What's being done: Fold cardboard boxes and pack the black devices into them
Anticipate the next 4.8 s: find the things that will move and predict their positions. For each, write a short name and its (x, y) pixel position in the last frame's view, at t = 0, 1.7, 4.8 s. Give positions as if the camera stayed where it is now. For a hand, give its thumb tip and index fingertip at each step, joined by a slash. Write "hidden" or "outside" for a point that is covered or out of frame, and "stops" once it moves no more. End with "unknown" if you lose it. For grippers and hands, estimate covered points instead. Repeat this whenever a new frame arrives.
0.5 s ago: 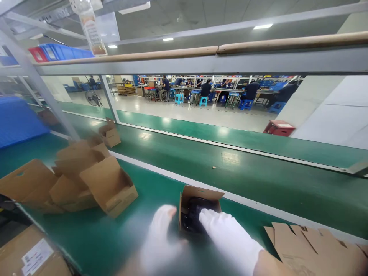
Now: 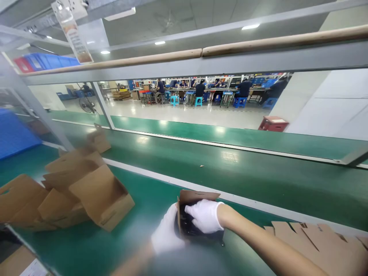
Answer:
brown cardboard box: (198, 215) (215, 166) (151, 148)
black device with cable: (191, 222) (210, 165) hidden
left hand: (193, 242)/(188, 203) (207, 178)/(196, 165) (173, 151)/(169, 149)
right hand: (198, 222)/(193, 217) (328, 230)/(332, 235) unknown

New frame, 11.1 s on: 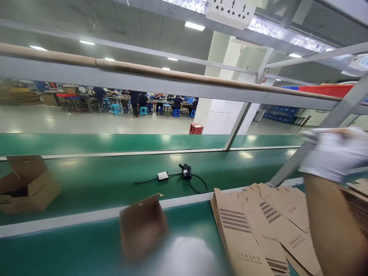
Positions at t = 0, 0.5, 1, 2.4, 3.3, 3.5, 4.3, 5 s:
brown cardboard box: (144, 226) (144, 226) (144, 226) hidden (165, 234) (167, 233) (166, 246) (162, 271)
black device with cable: (186, 172) (173, 170) hidden hidden hidden hidden outside outside
left hand: outside/(219, 273) (182, 221)/(189, 211) (200, 242)/(199, 218) unknown
right hand: (321, 132)/(317, 123) (176, 175)/(182, 173) (195, 184)/(188, 190) (202, 256)/(191, 249) unknown

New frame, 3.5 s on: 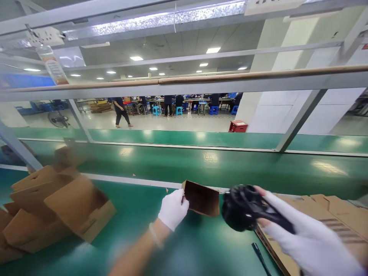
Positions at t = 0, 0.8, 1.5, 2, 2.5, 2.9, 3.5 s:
brown cardboard box: (200, 201) (199, 210) (195, 222) (195, 221) (196, 218) (196, 216) (202, 214)
black device with cable: (247, 209) (196, 220) (190, 229) (206, 237) (205, 229) (198, 223) (196, 222)
left hand: (182, 197)/(183, 198) (178, 210)/(179, 212) (175, 217)/(176, 212) (211, 252)/(206, 218) (214, 248)/(208, 226) (210, 247)/(206, 230) (185, 242)/(180, 208)
right hand: (262, 214)/(256, 189) (193, 218)/(193, 217) (200, 231)/(201, 230) unknown

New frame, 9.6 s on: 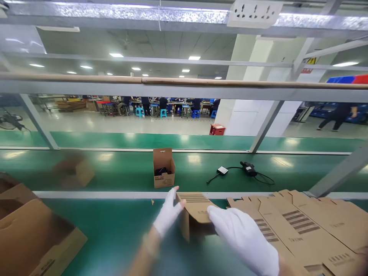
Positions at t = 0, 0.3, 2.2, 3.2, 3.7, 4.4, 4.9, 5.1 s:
brown cardboard box: (198, 215) (196, 218) (170, 206) (170, 206) (170, 206) (181, 213) (183, 220) (179, 225)
black device with cable: (249, 169) (249, 169) hidden (204, 211) (168, 211) (174, 225) (174, 237) (176, 244)
left hand: (189, 207)/(184, 190) (187, 203)/(191, 202) unknown
right hand: (223, 222)/(211, 216) (208, 193)/(201, 191) (246, 258)/(235, 248) (219, 202)/(198, 194) (180, 209)/(172, 190) (173, 221)/(176, 219) (178, 231)/(179, 228) (232, 275)/(216, 259)

